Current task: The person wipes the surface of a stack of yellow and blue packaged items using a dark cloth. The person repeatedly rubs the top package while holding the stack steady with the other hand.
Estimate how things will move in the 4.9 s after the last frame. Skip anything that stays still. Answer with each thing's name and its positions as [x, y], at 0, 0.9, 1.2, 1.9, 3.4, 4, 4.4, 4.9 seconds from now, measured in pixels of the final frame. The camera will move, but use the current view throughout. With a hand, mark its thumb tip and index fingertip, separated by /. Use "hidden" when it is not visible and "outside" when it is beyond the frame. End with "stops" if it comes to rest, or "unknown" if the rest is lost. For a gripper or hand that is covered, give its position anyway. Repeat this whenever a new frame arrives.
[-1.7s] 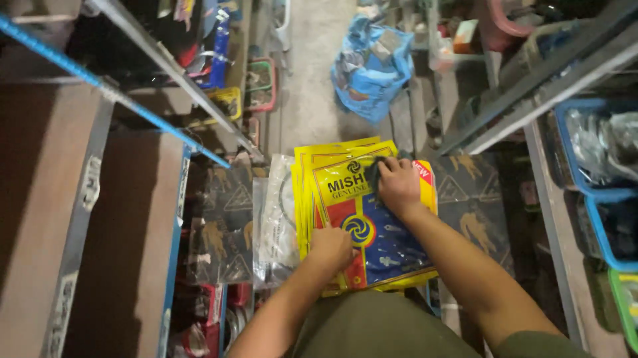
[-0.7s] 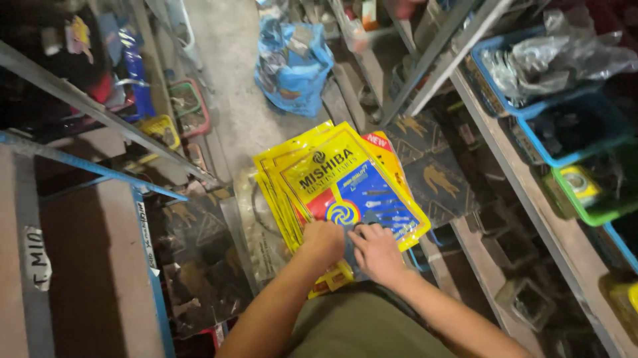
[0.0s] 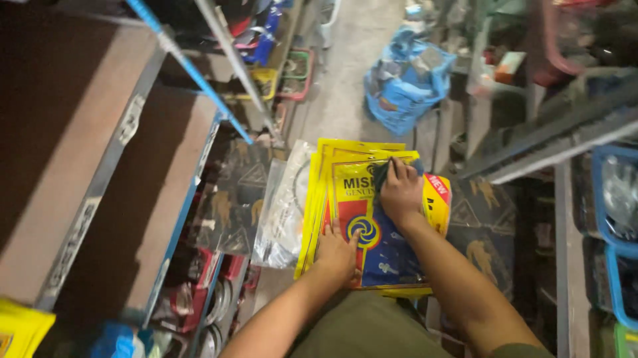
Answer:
dark blue-gray cloth: [395, 174] [393, 165] [418, 186] [356, 247] [372, 158] [416, 174] [362, 181] [382, 263]
left hand: [358, 272]/[356, 229] [368, 265]/[359, 227] [362, 257]/[361, 229] [351, 228]/[350, 214] [350, 244]/[342, 223] [352, 245]/[342, 224] [334, 219]/[341, 204] [351, 228]/[355, 201]
right hand: [388, 179]/[389, 161] [382, 164]/[384, 151] [406, 189]/[419, 171] [337, 261]/[348, 233] [363, 162]/[365, 159] [410, 167]/[416, 166] [341, 187]/[350, 170] [353, 270]/[376, 250]

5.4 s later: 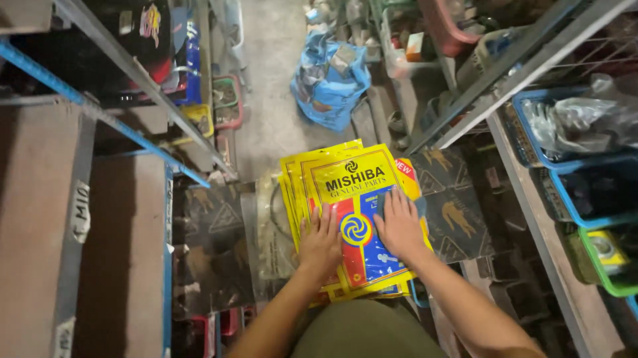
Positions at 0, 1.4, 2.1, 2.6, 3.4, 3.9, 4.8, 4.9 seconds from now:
dark blue-gray cloth: [398, 207] [387, 170] [409, 239] [350, 239] [344, 169] [376, 168] [322, 191] [324, 199]
left hand: [341, 234]/[335, 210] [346, 236]/[331, 219] [339, 231]/[326, 224] [328, 216]/[323, 217] [333, 224]/[308, 208] [335, 217]/[309, 208] [313, 218]/[303, 207] [312, 217]/[306, 206]
right hand: [374, 215]/[387, 194] [371, 175]/[379, 156] [390, 249]/[403, 230] [338, 258]/[333, 234] [329, 187]/[327, 167] [363, 180]/[366, 157] [313, 202]/[308, 182] [323, 211]/[316, 193]

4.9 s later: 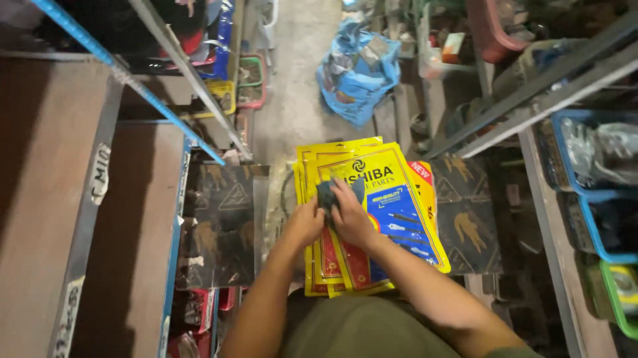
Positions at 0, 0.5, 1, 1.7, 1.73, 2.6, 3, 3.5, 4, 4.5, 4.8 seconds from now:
dark blue-gray cloth: [338, 194] [368, 259] [347, 228] [370, 167] [370, 167] [384, 177] [344, 189] [357, 260] [396, 203] [348, 174] [336, 175]
left hand: [324, 210]/[319, 198] [328, 207]/[323, 210] [327, 210]/[325, 213] [342, 215]/[328, 207] [343, 215]/[328, 207] [339, 221]/[327, 209] [323, 216]/[321, 214] [333, 218]/[323, 211] [358, 245]/[337, 210] [354, 235]/[338, 212] [356, 239]/[336, 212]
right hand: [335, 206]/[331, 187] [358, 271]/[360, 253] [347, 232]/[341, 221] [369, 173]/[367, 162] [370, 173]/[369, 162] [380, 180]/[383, 166] [337, 194]/[338, 179] [356, 269]/[354, 249] [389, 212]/[393, 194] [336, 192]/[345, 165] [329, 195]/[320, 178]

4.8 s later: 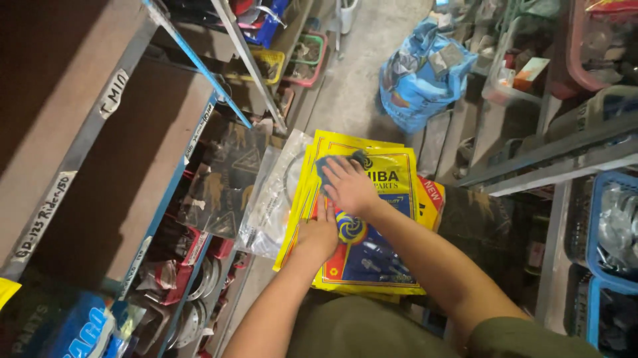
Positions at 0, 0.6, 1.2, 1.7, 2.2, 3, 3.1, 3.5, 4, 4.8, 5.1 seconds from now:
dark blue-gray cloth: [339, 170] [399, 176] [384, 250] [343, 255] [401, 211] [339, 210] [335, 227] [329, 222] [377, 169] [372, 265] [402, 221]
left hand: [337, 237]/[328, 206] [339, 244]/[329, 205] [339, 225]/[339, 211] [331, 226]/[334, 206] [326, 226]/[328, 202] [326, 231]/[310, 192] [323, 224]/[307, 189] [315, 205]/[297, 189] [322, 231]/[319, 207] [320, 237]/[316, 196] [323, 238]/[321, 202]
right hand: [325, 187]/[324, 168] [384, 182]/[403, 167] [354, 251]/[382, 242] [324, 266]/[339, 244] [379, 219]/[395, 199] [322, 237]/[324, 210] [318, 253]/[320, 227] [318, 235]/[313, 215] [359, 176]/[374, 158] [349, 266]/[375, 252] [378, 227]/[404, 214]

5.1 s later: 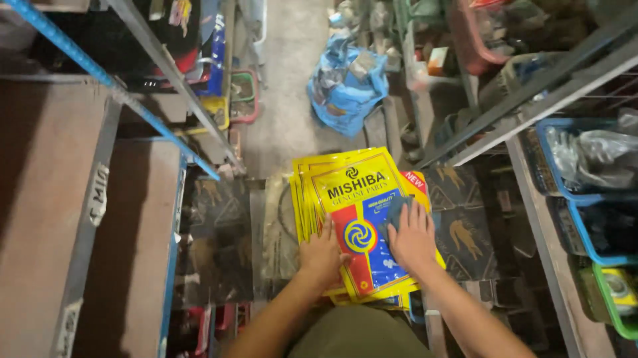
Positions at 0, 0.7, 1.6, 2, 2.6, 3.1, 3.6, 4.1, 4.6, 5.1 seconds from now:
dark blue-gray cloth: [406, 214] [340, 193] [392, 182] [391, 242] [378, 265] [346, 217] [359, 180] [377, 172] [362, 241] [388, 274]
left hand: [349, 257]/[331, 225] [353, 254]/[335, 228] [348, 257]/[336, 237] [349, 259]/[336, 234] [347, 245]/[330, 224] [355, 230]/[325, 210] [347, 233]/[328, 220] [345, 233]/[331, 220] [340, 228]/[327, 227] [341, 239]/[326, 225]
right hand: [389, 227]/[404, 207] [331, 216]/[321, 194] [381, 191]/[388, 170] [373, 254]/[382, 230] [356, 278]/[370, 252] [334, 239]/[331, 212] [345, 196]/[344, 175] [366, 184]/[372, 162] [348, 256]/[348, 231] [372, 292]/[378, 266]

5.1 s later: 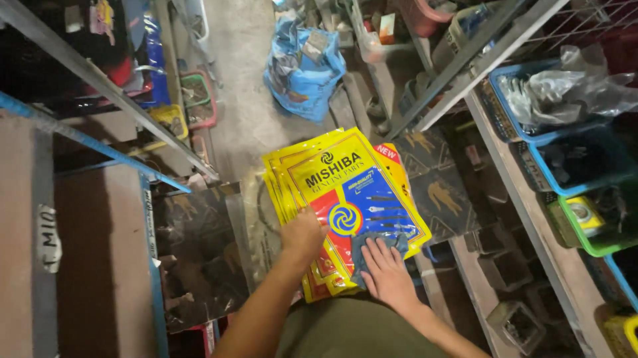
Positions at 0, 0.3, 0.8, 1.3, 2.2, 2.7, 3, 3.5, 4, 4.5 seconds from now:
dark blue-gray cloth: [377, 254] [388, 228] [364, 171] [333, 196] [375, 226] [364, 255] [341, 233] [315, 189] [336, 152] [355, 155]
left hand: [325, 228]/[308, 217] [326, 238]/[309, 215] [329, 236]/[314, 214] [336, 214]/[321, 214] [330, 224]/[315, 207] [324, 231]/[312, 206] [335, 220]/[305, 201] [327, 207]/[298, 199] [334, 217]/[312, 204] [333, 215]/[311, 208]
right hand: [364, 274]/[366, 247] [375, 241]/[383, 218] [352, 187]/[353, 165] [332, 218]/[319, 195] [367, 243]/[368, 218] [354, 274]/[351, 252] [328, 253]/[321, 233] [312, 213]/[300, 195] [326, 167]/[318, 151] [346, 167]/[344, 148]

